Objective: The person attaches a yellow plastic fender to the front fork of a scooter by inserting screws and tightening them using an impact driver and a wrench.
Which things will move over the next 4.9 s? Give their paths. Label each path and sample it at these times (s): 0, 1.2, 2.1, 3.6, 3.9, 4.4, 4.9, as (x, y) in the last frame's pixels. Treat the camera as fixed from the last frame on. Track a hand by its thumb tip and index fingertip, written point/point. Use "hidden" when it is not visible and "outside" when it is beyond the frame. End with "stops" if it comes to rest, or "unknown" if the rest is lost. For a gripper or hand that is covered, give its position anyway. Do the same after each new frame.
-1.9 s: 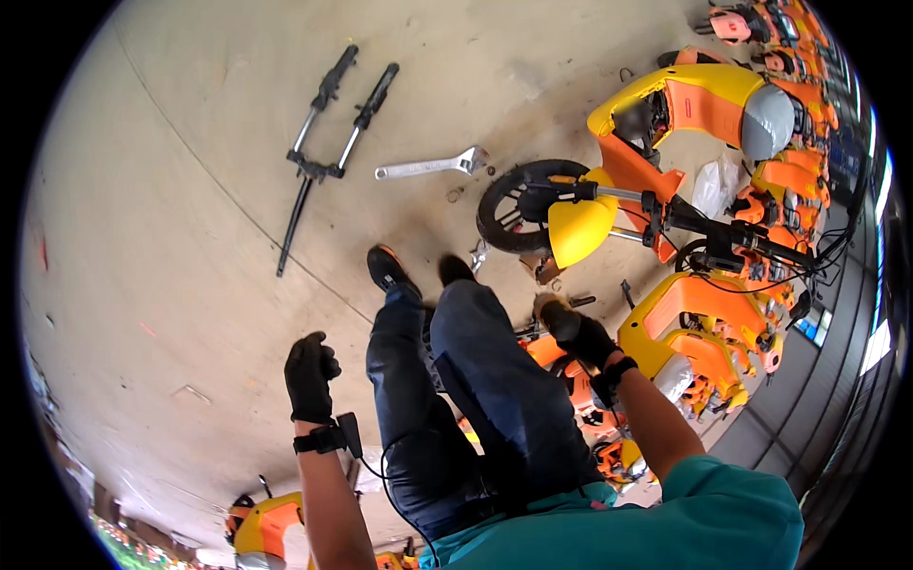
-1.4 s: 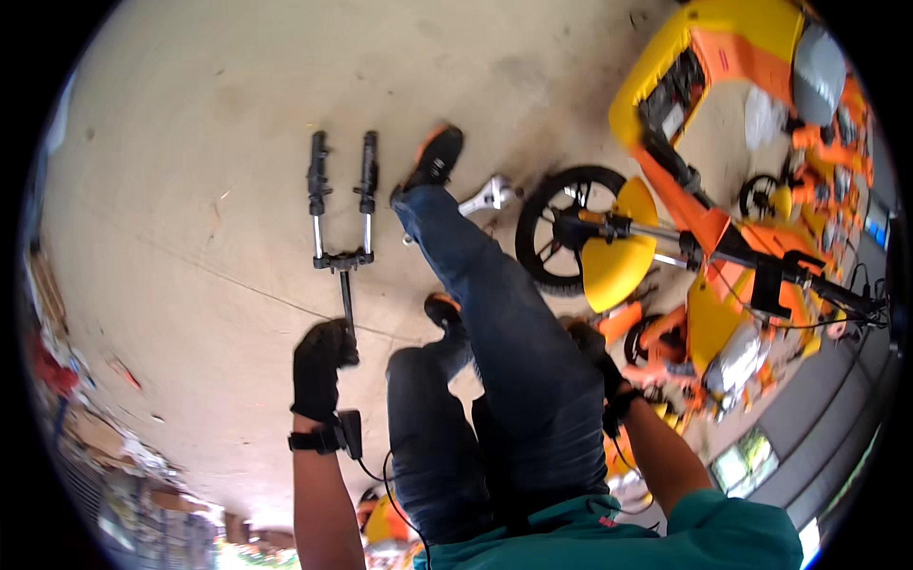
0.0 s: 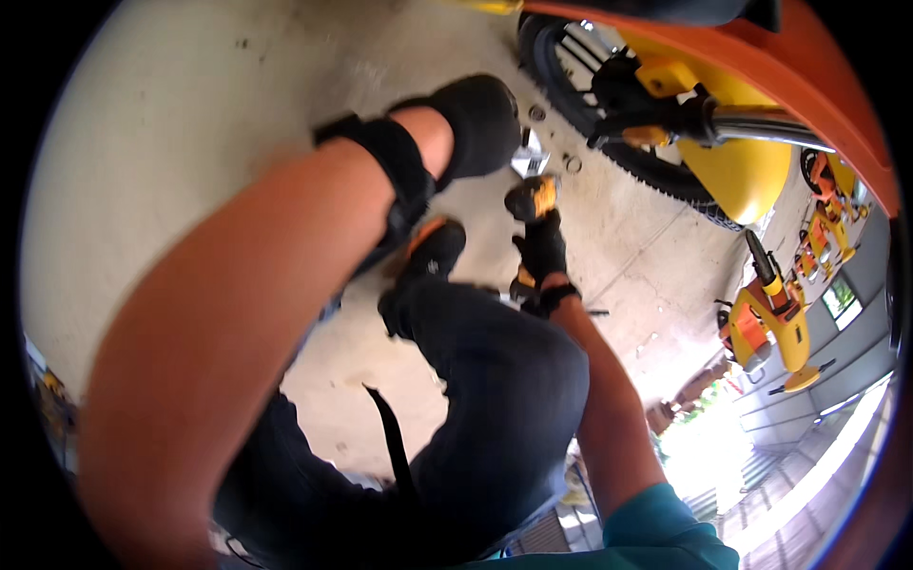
yellow plastic fender: (720, 142) (739, 136) (735, 119) (754, 126) (744, 126) (727, 105) (728, 119)
left hand: (500, 138)/(499, 135) (641, 84)/(639, 94) (680, 154)/(674, 141) (664, 137)/(652, 123) (658, 145)/(646, 126) (652, 120)/(629, 117) (640, 86)/(633, 92)
right hand: (514, 237)/(544, 211) (694, 162)/(689, 144) (707, 152)/(700, 131) (723, 143)/(709, 119) (727, 162)/(710, 138) (695, 135)/(673, 117) (678, 131)/(656, 114)

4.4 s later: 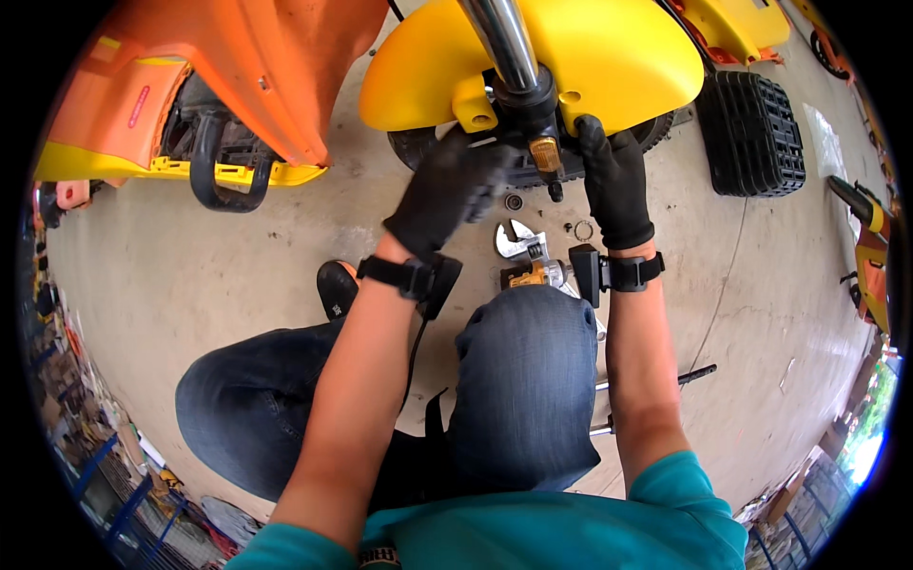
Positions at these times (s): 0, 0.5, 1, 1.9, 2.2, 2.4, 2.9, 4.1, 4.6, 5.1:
yellow and black impact driver: (534, 276) (534, 276) (534, 276) (544, 286) (554, 288) (627, 314) (627, 325) (604, 307) (606, 277) (595, 258)
yellow plastic fender: (549, 64) (552, 77) (560, 72) (560, 72) (560, 72) (560, 72) (560, 72) (560, 72) (526, 46) (527, 40)
black fender screw: hidden hidden hidden hidden hidden hidden (584, 182) (542, 181) (557, 146) (571, 110)
left hand: (509, 153)/(498, 167) (476, 134)/(485, 142) (480, 182)/(497, 173) (524, 233)/(529, 233) (561, 252)/(568, 246) (578, 239)/(582, 232) (570, 166)/(592, 166) (526, 138)/(564, 163) (420, 96)/(468, 115) (436, 76)/(484, 69)
right hand: (588, 122)/(572, 124) (586, 133)/(566, 134) (560, 319)/(578, 295) (516, 314)/(554, 295) (528, 311)/(566, 289) (569, 315)/(593, 298) (551, 328)/(568, 295) (513, 327)/(551, 273) (522, 281)/(547, 240) (520, 273)/(555, 243)

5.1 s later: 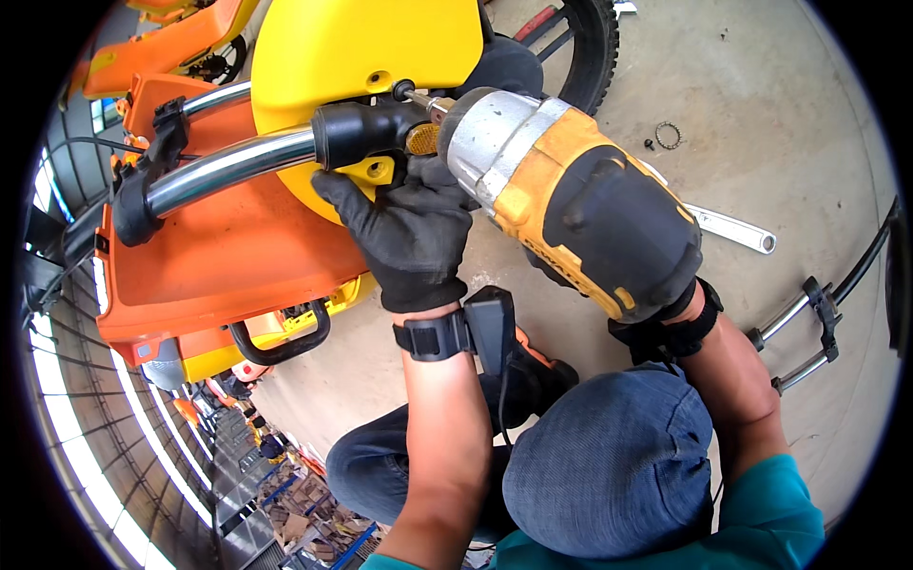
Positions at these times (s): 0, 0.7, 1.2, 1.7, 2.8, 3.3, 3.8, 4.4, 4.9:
yellow and black impact driver: (571, 204) (579, 202) (571, 193) (568, 193) (554, 202) (553, 193) (550, 190) (603, 220) (610, 268)
yellow plastic fender: (357, 71) (358, 69) (362, 72) (365, 71) (370, 74) (368, 73) (369, 73) (367, 70) (354, 94)
left hand: (314, 186)/(361, 124) (329, 180)/(368, 118) (331, 182)/(375, 119) (333, 183)/(376, 120) (341, 177)/(376, 122) (341, 177)/(378, 122) (340, 179)/(376, 122) (355, 193)/(406, 140) (404, 211)/(426, 183)
right hand: (543, 268)/(525, 221) (556, 270)/(535, 203) (541, 246)/(518, 191) (540, 251)/(518, 202) (529, 265)/(510, 208) (524, 260)/(503, 198) (525, 254)/(502, 194) (582, 251)/(562, 191) (608, 286)/(589, 244)

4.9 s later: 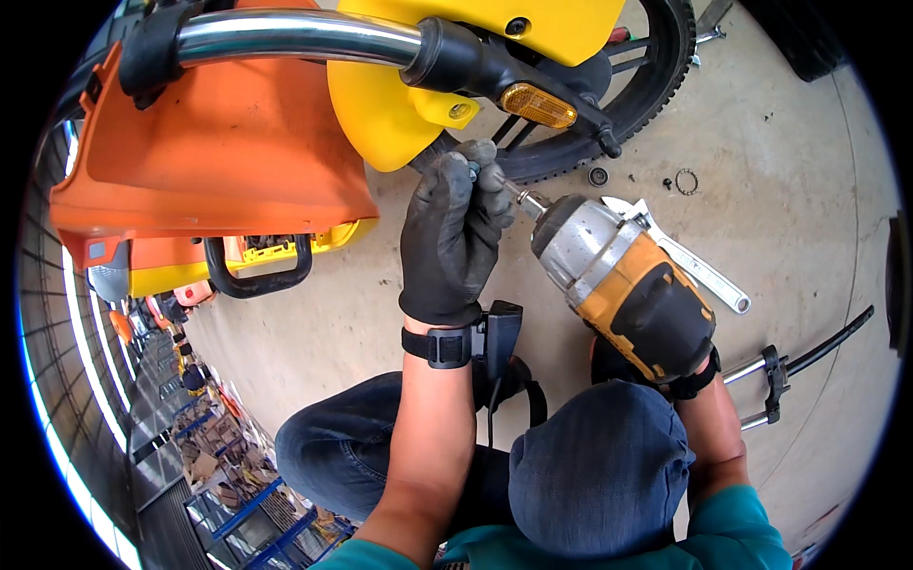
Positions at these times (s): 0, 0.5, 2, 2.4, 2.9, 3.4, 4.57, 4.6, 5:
yellow and black impact driver: (625, 285) (609, 287) (589, 265) (564, 246) (554, 241) (553, 239) (517, 256) (517, 257) (517, 249)
yellow plastic fender: (442, 28) (442, 28) (442, 28) (391, 105) (385, 102) (373, 93) (366, 82) (362, 82) (388, 85)
black fender screw: (472, 170) (477, 173) (462, 142) (462, 113) stops
left hand: (448, 165)/(479, 145) (449, 173)/(469, 142) (441, 155)/(475, 140) (438, 127)/(474, 112) (434, 126)/(477, 113) (382, 105)/(450, 92) (374, 96)/(441, 97) (372, 95)/(444, 96) (340, 104)/(470, 113)
right hand: (620, 301)/(609, 257) (596, 321)/(584, 264) (564, 300)/(559, 260) (538, 288)/(546, 213) (526, 288)/(534, 221) (525, 291)/(535, 217) (512, 272)/(527, 197) stops

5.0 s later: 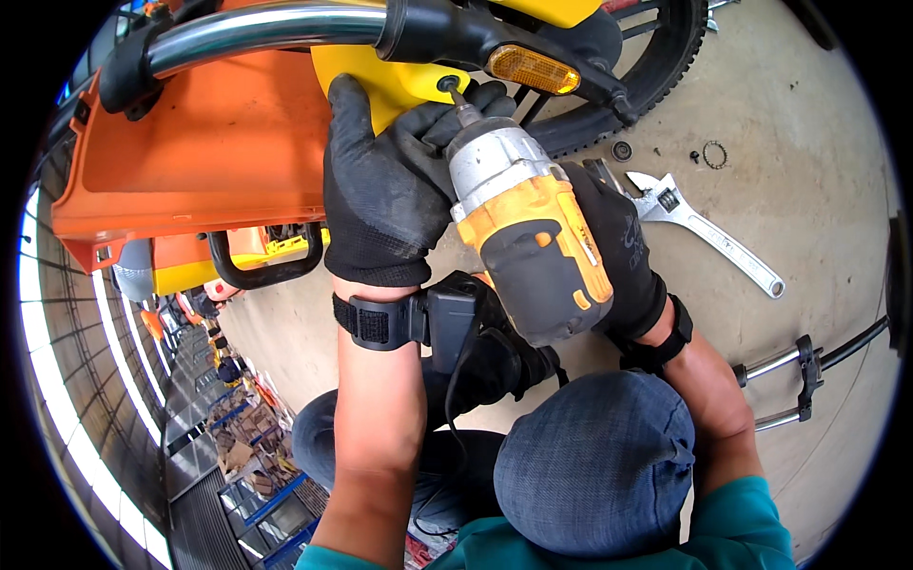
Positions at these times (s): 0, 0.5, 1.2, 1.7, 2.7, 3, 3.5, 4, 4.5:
yellow and black impact driver: (528, 228) (528, 227) (523, 222) (527, 220) (603, 257) (677, 273) (793, 287) (749, 341) (753, 336)
yellow plastic fender: (385, 68) (384, 66) (386, 58) (391, 63) (399, 50) (411, 14) outside stops
left hand: (330, 91)/(471, 88) (335, 90)/(445, 73) (345, 95)/(450, 83) (343, 95)/(451, 78) (395, 87)/(462, 66) (389, 88)/(449, 73) (602, 187)/(602, 186) (695, 166)/(692, 147) (613, 174)/(618, 169)
right hand: (521, 253)/(540, 178) (519, 257)/(536, 173) (510, 264)/(529, 183) (510, 264)/(526, 187) (582, 294)/(583, 242) (646, 300)/(645, 268) (749, 274)/(760, 255) (716, 331)/(733, 304) (718, 320)/(733, 295)

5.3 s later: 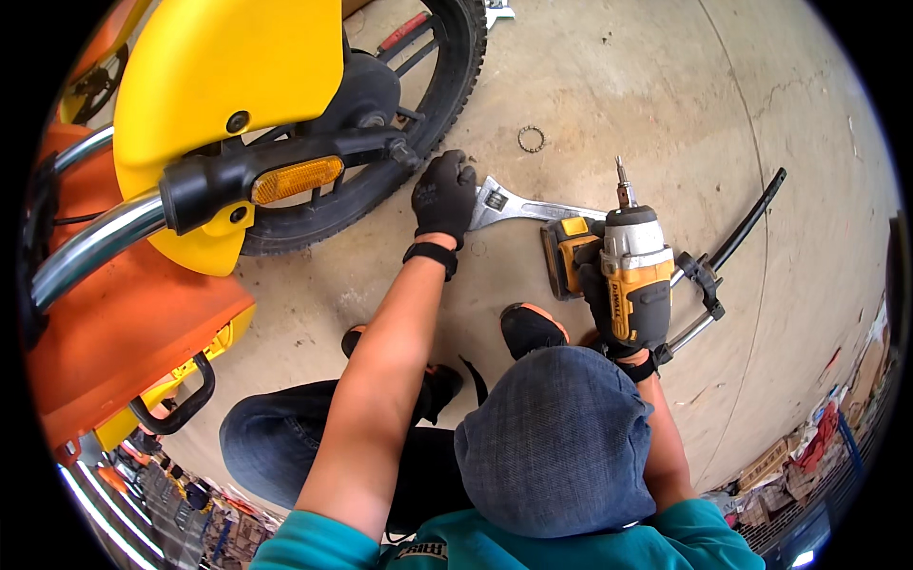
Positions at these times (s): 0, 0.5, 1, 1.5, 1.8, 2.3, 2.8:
yellow and black impact driver: (633, 279) (626, 270) (623, 259) (618, 269) (611, 261) (675, 196) (730, 132)
metal bearing ring: (531, 138) (531, 138) (531, 138) (538, 139) (529, 126) (559, 84) hidden
left hand: (468, 168)/(459, 157) (471, 160)/(469, 156) (514, 140)/(507, 137) (524, 131)/(523, 130) (524, 134)/(515, 136) (544, 105)/(532, 105) unknown
right hand: (580, 277)/(589, 250) (577, 279)/(590, 244) (576, 261)/(589, 232) (576, 267)/(591, 237) (571, 269)/(588, 236) (632, 212)/(639, 192) (701, 121)/(705, 116)

